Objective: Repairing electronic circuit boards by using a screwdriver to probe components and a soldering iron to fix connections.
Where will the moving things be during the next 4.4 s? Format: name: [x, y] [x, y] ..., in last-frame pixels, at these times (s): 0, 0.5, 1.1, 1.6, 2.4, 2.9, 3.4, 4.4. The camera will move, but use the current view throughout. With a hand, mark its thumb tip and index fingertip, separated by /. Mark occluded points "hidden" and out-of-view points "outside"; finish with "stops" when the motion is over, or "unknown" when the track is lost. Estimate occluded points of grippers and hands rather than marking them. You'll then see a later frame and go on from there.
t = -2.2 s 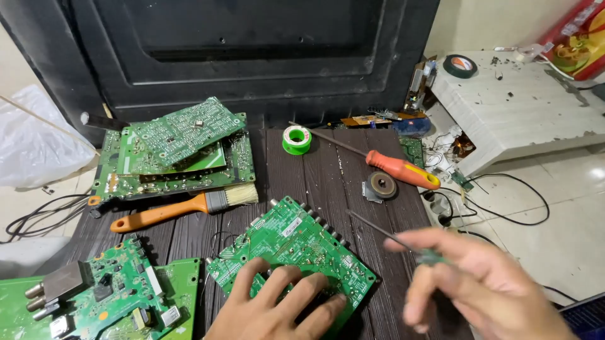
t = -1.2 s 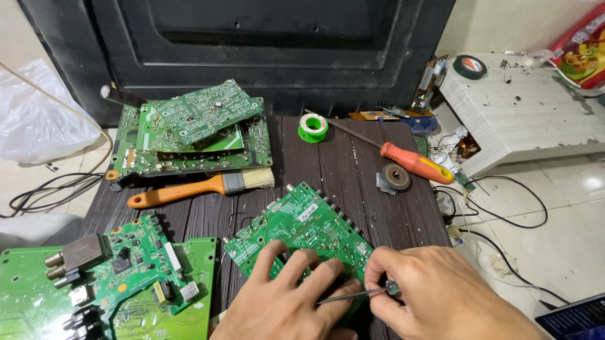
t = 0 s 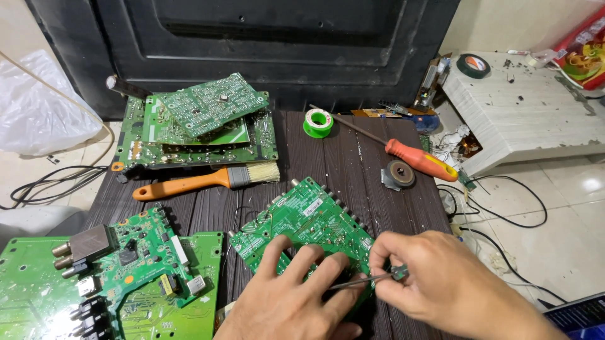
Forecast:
green-handled screwdriver: [393, 274] [422, 279] [401, 284] [402, 287] [388, 290] [387, 274] [415, 257] [435, 247]
right hand: [385, 283]/[383, 276] [395, 283]/[388, 278] [387, 282]/[386, 283] [385, 281]/[388, 285] [377, 292]/[377, 291] [369, 274]/[373, 272] [409, 280]/[402, 254] [434, 250]/[423, 247]

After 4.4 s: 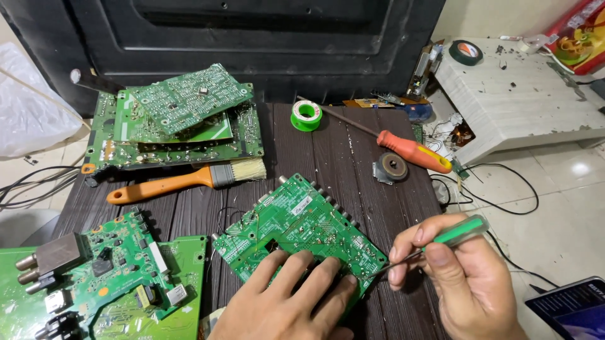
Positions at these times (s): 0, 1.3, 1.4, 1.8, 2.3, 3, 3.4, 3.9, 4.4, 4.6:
green-handled screwdriver: [433, 245] [432, 280] [432, 280] [426, 275] [457, 282] [389, 277] [389, 276] [389, 277] stops
left hand: [356, 321]/[349, 279] [354, 320]/[349, 278] [354, 321]/[351, 278] [354, 321]/[350, 276] [354, 315]/[351, 276] [353, 315]/[348, 278] [353, 315]/[348, 278] [349, 303]/[353, 275] [347, 301]/[351, 276] [343, 300]/[351, 276]
right hand: [431, 248]/[420, 245] [419, 278]/[422, 276] [418, 278]/[421, 273] [413, 269]/[415, 268] [451, 274]/[447, 269] [391, 278]/[359, 279] [388, 279]/[367, 279] [386, 273]/[359, 271] [402, 280]/[373, 274] [399, 279]/[373, 275]

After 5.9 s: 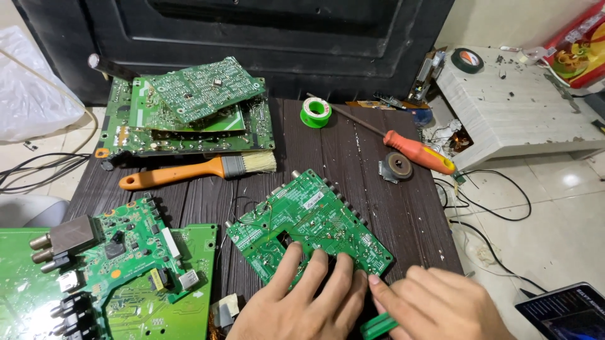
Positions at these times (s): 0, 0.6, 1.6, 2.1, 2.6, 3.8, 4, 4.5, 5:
green-handled screwdriver: [384, 323] [465, 255] [416, 242] [427, 254] [436, 266] [407, 319] [401, 323] [411, 330] [391, 329]
right hand: [383, 329]/[371, 278] [470, 254]/[441, 266] [401, 250]/[407, 244] [407, 260]/[416, 261] [409, 273]/[423, 268] [400, 323]/[407, 325] [395, 317]/[389, 299] [387, 291]/[402, 326] [385, 288]/[385, 320]

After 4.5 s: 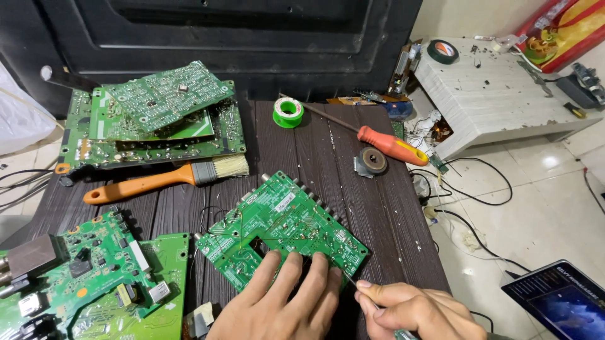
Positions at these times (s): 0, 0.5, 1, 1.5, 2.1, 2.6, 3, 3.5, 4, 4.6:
green-handled screwdriver: [389, 323] [369, 325] [446, 278] [392, 287] [367, 327] [359, 325] stops
green circuit board with rectangular cutouts: [282, 239] [279, 240] [280, 242] [282, 258] [296, 267] [310, 267] [304, 257] [301, 255] [301, 254] [295, 253]
left hand: [334, 292]/[333, 270] [330, 294]/[334, 268] [331, 318]/[339, 270] [322, 330]/[325, 276] [262, 329]/[266, 275] [286, 319]/[288, 281] [283, 314]/[285, 290] [284, 297]/[270, 295] [274, 293]/[261, 307] [290, 307]/[274, 314]
right hand: [360, 287]/[376, 320] [357, 284]/[358, 316] [416, 262]/[395, 247] [369, 277]/[359, 269] outside/[367, 330] [353, 307]/[331, 285] outside/[307, 293] outside/[298, 290] outside/[298, 290] [316, 336]/[303, 289]

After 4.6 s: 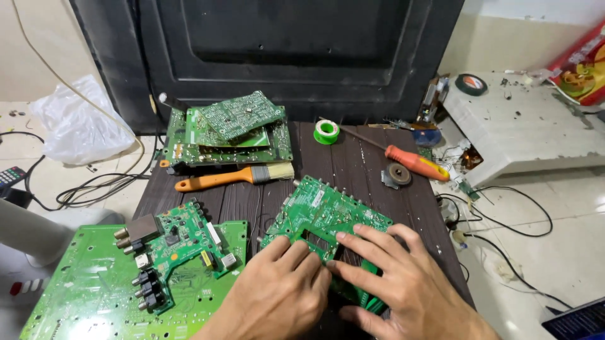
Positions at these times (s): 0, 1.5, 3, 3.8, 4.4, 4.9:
left hand: [327, 277]/[313, 284] [318, 305]/[306, 285] [315, 314]/[305, 285] stops
right hand: [346, 308]/[336, 267] [325, 291]/[331, 284] [375, 247]/[373, 238] [330, 278]/[332, 270] [332, 264]/[339, 267] [329, 257]/[334, 257]

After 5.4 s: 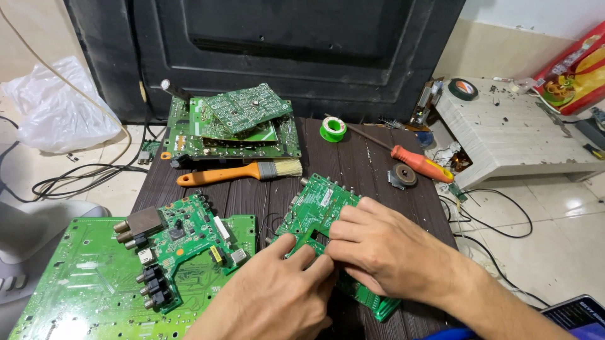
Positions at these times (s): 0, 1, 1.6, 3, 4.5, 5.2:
green circuit board with rectangular cutouts: [335, 236] [338, 237] [339, 240] [338, 241] [349, 248] [377, 260]
blue-handled soldering iron: [447, 334] [447, 334] [447, 334] [447, 334] hidden outside
left hand: [327, 299]/[315, 294] [316, 302]/[296, 306] [325, 298]/[316, 292] [325, 304]/[309, 314] [343, 318]/[340, 280] [364, 311]/[370, 242]
right hand: [339, 260]/[348, 260] [328, 273]/[350, 281] [340, 287]/[348, 284] [349, 272]/[352, 275] unknown

